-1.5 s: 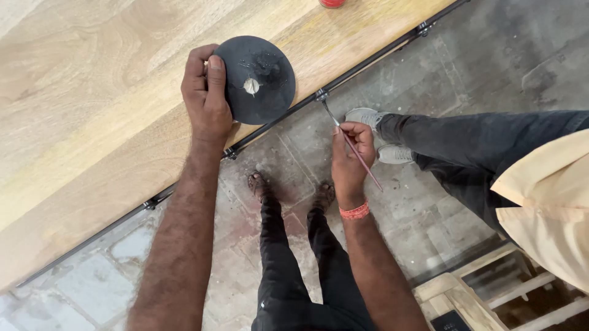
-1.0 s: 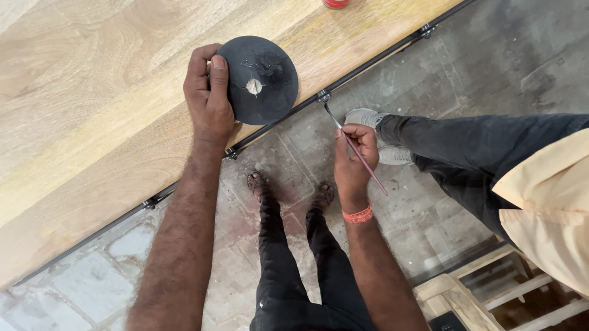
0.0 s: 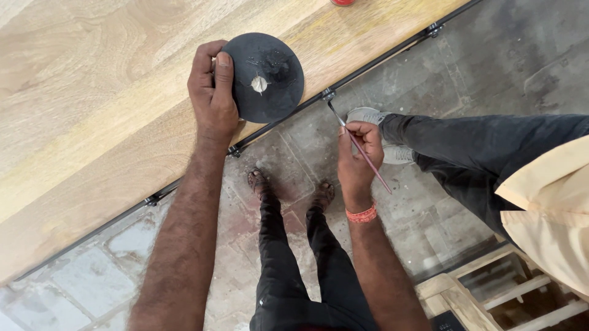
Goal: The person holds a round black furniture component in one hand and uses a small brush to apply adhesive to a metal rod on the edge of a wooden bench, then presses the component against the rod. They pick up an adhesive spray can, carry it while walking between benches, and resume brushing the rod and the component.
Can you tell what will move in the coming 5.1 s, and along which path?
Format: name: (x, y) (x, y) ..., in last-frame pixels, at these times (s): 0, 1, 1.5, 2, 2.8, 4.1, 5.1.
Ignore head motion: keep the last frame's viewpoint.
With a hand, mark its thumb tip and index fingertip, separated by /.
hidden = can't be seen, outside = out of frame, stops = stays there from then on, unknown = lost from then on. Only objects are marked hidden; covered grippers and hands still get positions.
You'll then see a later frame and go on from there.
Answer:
round black disc: (260, 78) (262, 78) (262, 77) (261, 77) (260, 79) (258, 76) (158, 210)
left hand: (224, 55)/(233, 51) (225, 55)/(233, 50) (224, 55)/(232, 48) (224, 54)/(232, 49) (222, 56)/(231, 50) (222, 54)/(231, 48) (125, 206)/(149, 195)

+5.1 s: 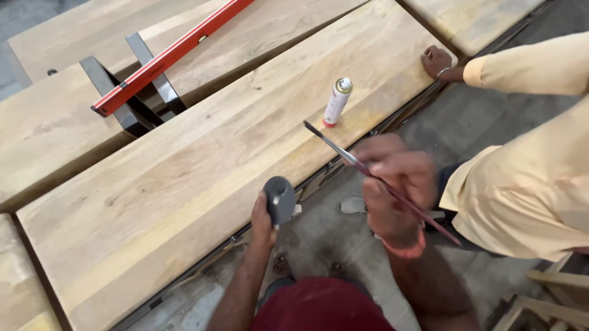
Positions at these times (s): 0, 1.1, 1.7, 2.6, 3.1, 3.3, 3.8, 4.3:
round black disc: (279, 200) (344, 184) (356, 209) (385, 233) (391, 245) stops
small red-handled paintbrush: (379, 181) (324, 178) (334, 222) (370, 261) (376, 275) stops
white spray can with red base: (337, 103) (337, 103) (346, 112) (409, 173) (380, 207) (382, 207) (387, 209) (393, 206)
left hand: (261, 194)/(273, 192) (322, 183)/(328, 174) (338, 218)/(339, 210) (372, 252)/(371, 242) (380, 262)/(380, 259) stops
right hand: (362, 175)/(376, 161) (394, 121)/(413, 85) (361, 93)/(364, 61) (423, 177)/(391, 161) (410, 231)/(389, 224) (411, 234)/(392, 228) (412, 236)/(394, 230) (412, 228)/(397, 220)

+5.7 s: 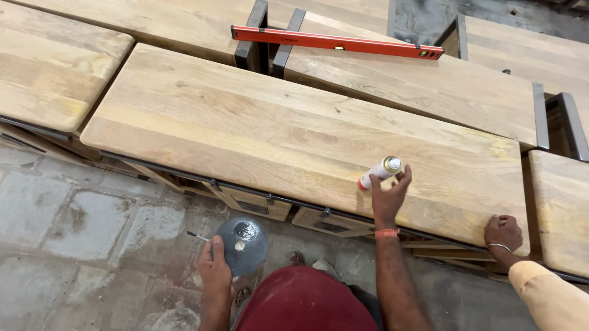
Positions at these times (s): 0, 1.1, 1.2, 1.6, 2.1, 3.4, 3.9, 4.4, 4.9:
round black disc: (240, 246) (276, 321) (270, 327) outside outside (256, 292) (290, 269) (297, 261) (300, 257)
small red-handled paintbrush: (208, 241) hidden hidden outside outside (328, 299) (364, 272) (371, 266) (368, 262)
white spray can with red base: (379, 173) (355, 173) stops
left hand: (215, 238)/(226, 236) (254, 297)/(268, 297) (242, 309)/(257, 306) (221, 329)/(225, 320) outside/(224, 329) (245, 279)/(247, 274) (280, 252)/(282, 250) (290, 243)/(292, 241) (294, 241)/(295, 239)
right hand: (371, 177)/(408, 165) outside/(273, 317) (289, 312)/(287, 301) outside outside (316, 301)/(317, 291) (353, 267)/(356, 270) (362, 264)/(363, 260) (362, 264)/(364, 260)

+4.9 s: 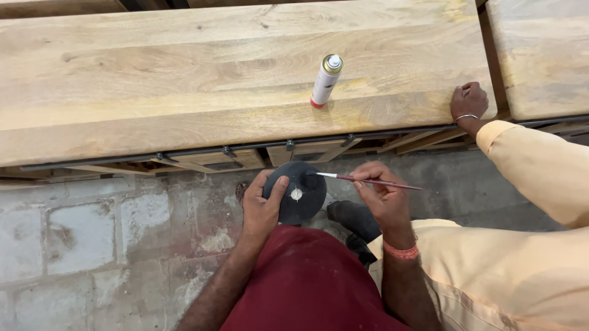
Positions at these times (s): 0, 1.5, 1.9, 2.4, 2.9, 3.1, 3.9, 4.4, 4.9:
round black disc: (295, 193) (297, 194) (297, 194) (296, 194) (296, 195) (295, 197) (295, 194) (290, 198) (284, 184)
small red-handled paintbrush: (364, 180) (368, 179) (372, 186) (363, 186) (368, 191) (367, 191) (371, 197) (382, 199) (395, 183)
left hand: (285, 180)/(286, 177) (288, 179)/(289, 178) (287, 180)/(288, 177) (288, 180)/(288, 179) (287, 182)/(287, 180) (285, 182)/(286, 180) (285, 181)/(286, 178) (280, 183)/(280, 180) (270, 168)/(274, 166)
right hand: (359, 184)/(360, 179) (363, 177)/(367, 178) (361, 184)/(365, 182) (356, 188)/(359, 183) (354, 191)/(359, 186) (353, 190)/(359, 185) (359, 194)/(364, 190) (374, 198)/(378, 194) (406, 184)/(402, 186)

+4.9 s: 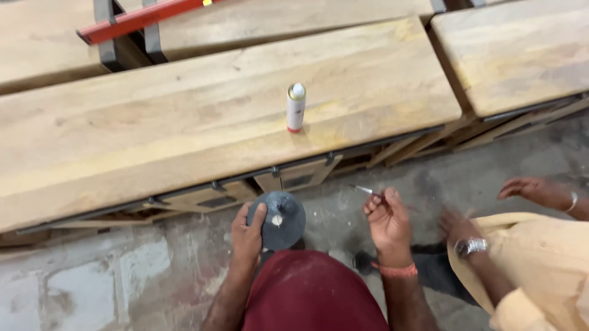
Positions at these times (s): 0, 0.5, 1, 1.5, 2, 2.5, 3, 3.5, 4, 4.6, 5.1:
round black disc: (278, 220) (273, 198) (249, 147) (263, 140) (267, 141) (268, 142) stops
small red-handled paintbrush: (381, 197) (370, 203) (358, 204) (354, 198) (350, 192) (348, 192) (345, 191) (345, 189) (345, 186) (349, 189) (348, 190)
left hand: (262, 207)/(266, 205) (259, 184)/(263, 184) (236, 133)/(241, 134) (255, 124)/(260, 128) (261, 126)/(266, 129) (262, 126)/(266, 130) (262, 127)/(266, 131) stops
right hand: (391, 195)/(388, 198) (375, 196)/(370, 200) (357, 199)/(358, 201) (353, 190)/(354, 193) (348, 186)/(351, 189) stops

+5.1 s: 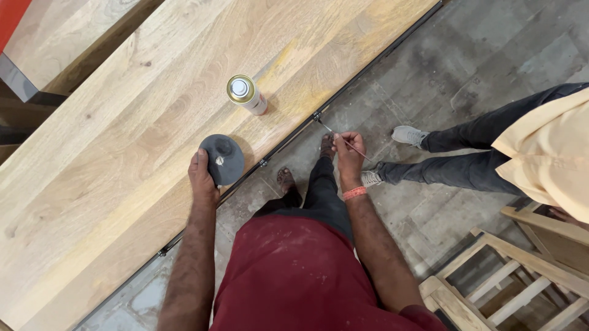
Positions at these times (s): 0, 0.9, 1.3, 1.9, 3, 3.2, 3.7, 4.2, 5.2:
round black disc: (221, 160) (218, 161) (219, 160) (220, 157) (280, 164) (355, 178) (508, 207) (500, 190) (161, 219)
small red-handled paintbrush: (343, 140) (344, 136) (339, 140) (341, 144) (425, 177) (444, 184) (502, 152) (471, 143) (154, 203)
white spray can with red base: (248, 96) (248, 96) (248, 96) (248, 96) (248, 96) (248, 96) (248, 96) (248, 96) (247, 123)
left hand: (201, 151)/(211, 147) (197, 152)/(207, 148) (198, 151)/(208, 148) (201, 146)/(211, 143) (257, 147)/(270, 141) (340, 150)/(354, 150) (505, 176)/(518, 146) (478, 163)/(498, 135) (122, 231)/(133, 194)
right hand: (337, 135)/(341, 135) (338, 131)/(342, 132) (332, 135)/(337, 136) (335, 138)/(339, 140) (417, 177)/(423, 170) (438, 184)/(452, 177) (561, 186)/outside outside (240, 154)/(229, 113)

